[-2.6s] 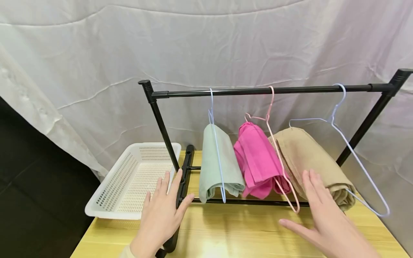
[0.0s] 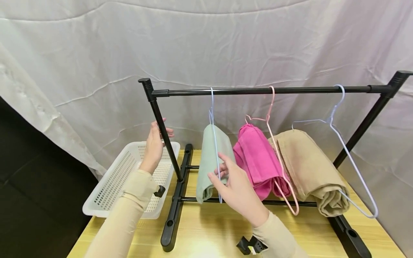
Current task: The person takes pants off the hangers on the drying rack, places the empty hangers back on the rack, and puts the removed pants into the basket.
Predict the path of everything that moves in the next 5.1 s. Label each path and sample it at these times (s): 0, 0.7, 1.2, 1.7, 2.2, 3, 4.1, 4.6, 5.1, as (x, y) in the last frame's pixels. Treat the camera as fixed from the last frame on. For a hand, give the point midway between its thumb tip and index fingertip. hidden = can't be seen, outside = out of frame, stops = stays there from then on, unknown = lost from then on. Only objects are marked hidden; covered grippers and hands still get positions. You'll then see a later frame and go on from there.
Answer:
light green folded pants: (213, 158) (213, 160) (213, 160) (212, 161) (213, 161) (215, 155) (216, 164) (214, 170) (212, 172)
light blue wire hanger: (214, 136) (217, 135) (217, 135) (217, 135) (218, 135) (220, 128) (220, 135) (217, 141) (216, 143)
left hand: (162, 120) (167, 133) (167, 133) (167, 133) (167, 133) (167, 133) (168, 133) (165, 143) (187, 161)
right hand: (215, 163) (220, 163) (221, 164) (221, 164) (222, 163) (225, 160) (230, 172) (228, 178) (227, 181)

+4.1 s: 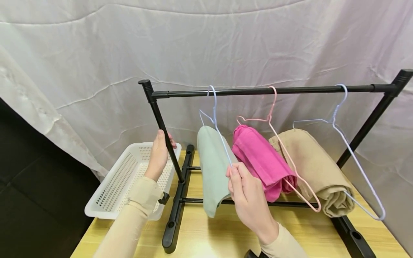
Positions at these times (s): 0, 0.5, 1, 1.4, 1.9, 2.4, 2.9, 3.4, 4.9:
light green folded pants: (215, 166) (213, 173) (211, 175) (209, 177) (208, 175) (205, 177) (203, 178) (202, 178) (200, 173)
light blue wire hanger: (220, 136) (217, 142) (216, 145) (213, 145) (213, 144) (213, 144) (214, 145) (215, 145) (216, 148)
left hand: (168, 134) (165, 144) (188, 162) (195, 169) (199, 170) (196, 167) (196, 167) (195, 164) (195, 153)
right hand: (230, 173) (228, 179) (227, 182) stops

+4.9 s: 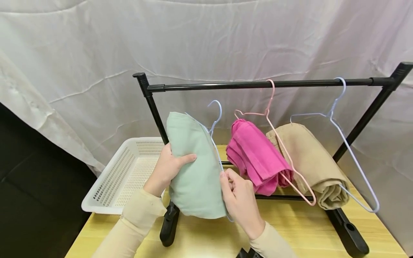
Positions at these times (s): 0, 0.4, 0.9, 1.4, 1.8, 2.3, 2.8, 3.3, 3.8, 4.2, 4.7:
light green folded pants: (197, 168) (194, 170) (190, 165) (182, 160) (176, 157) (170, 154) (156, 151) (143, 157) (133, 160) (122, 163) (106, 167)
left hand: (193, 148) (190, 148) (184, 148) (176, 145) (168, 141) (161, 139) (146, 137) (134, 144) (121, 146) (106, 149) (89, 151)

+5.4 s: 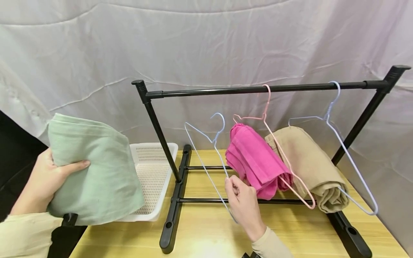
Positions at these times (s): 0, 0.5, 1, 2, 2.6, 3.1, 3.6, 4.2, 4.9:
light green folded pants: (97, 172) (106, 166) (108, 165) (133, 176) (135, 178) (135, 182) (122, 183) stops
left hand: (85, 154) (108, 146) (122, 145) (134, 159) (124, 163) (123, 160) (132, 149) (147, 132) (161, 124)

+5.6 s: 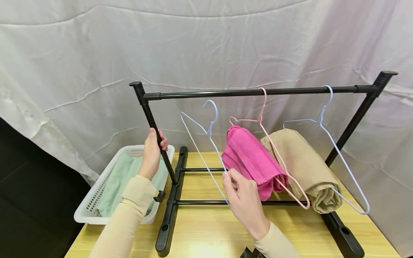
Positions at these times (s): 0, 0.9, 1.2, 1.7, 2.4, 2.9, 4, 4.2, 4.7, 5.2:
light blue wire hanger: (212, 141) (208, 130) (206, 127) (203, 126) (199, 132) (197, 132) (194, 135) stops
right hand: (228, 181) (226, 169) (224, 163) (220, 159) (213, 161) (211, 163) (214, 170) (222, 173) (245, 172) (271, 164)

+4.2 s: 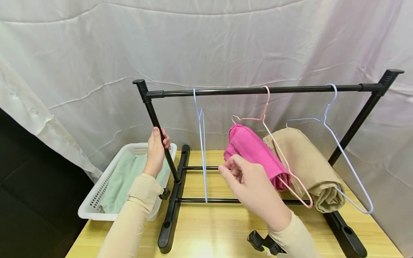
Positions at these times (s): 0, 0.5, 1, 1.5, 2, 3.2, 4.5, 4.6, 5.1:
pink wire hanger: (268, 131) (268, 131) (268, 131) (268, 131) (268, 131) (266, 130) (268, 124) (268, 124) (273, 124)
bright pink folded pants: (256, 153) (256, 153) (256, 153) (256, 153) (256, 153) (251, 157) (258, 148) (258, 147) (266, 144)
right hand: (224, 171) (248, 170) (274, 162) (288, 153) (283, 158) (281, 164) (282, 160) (283, 160) (285, 163)

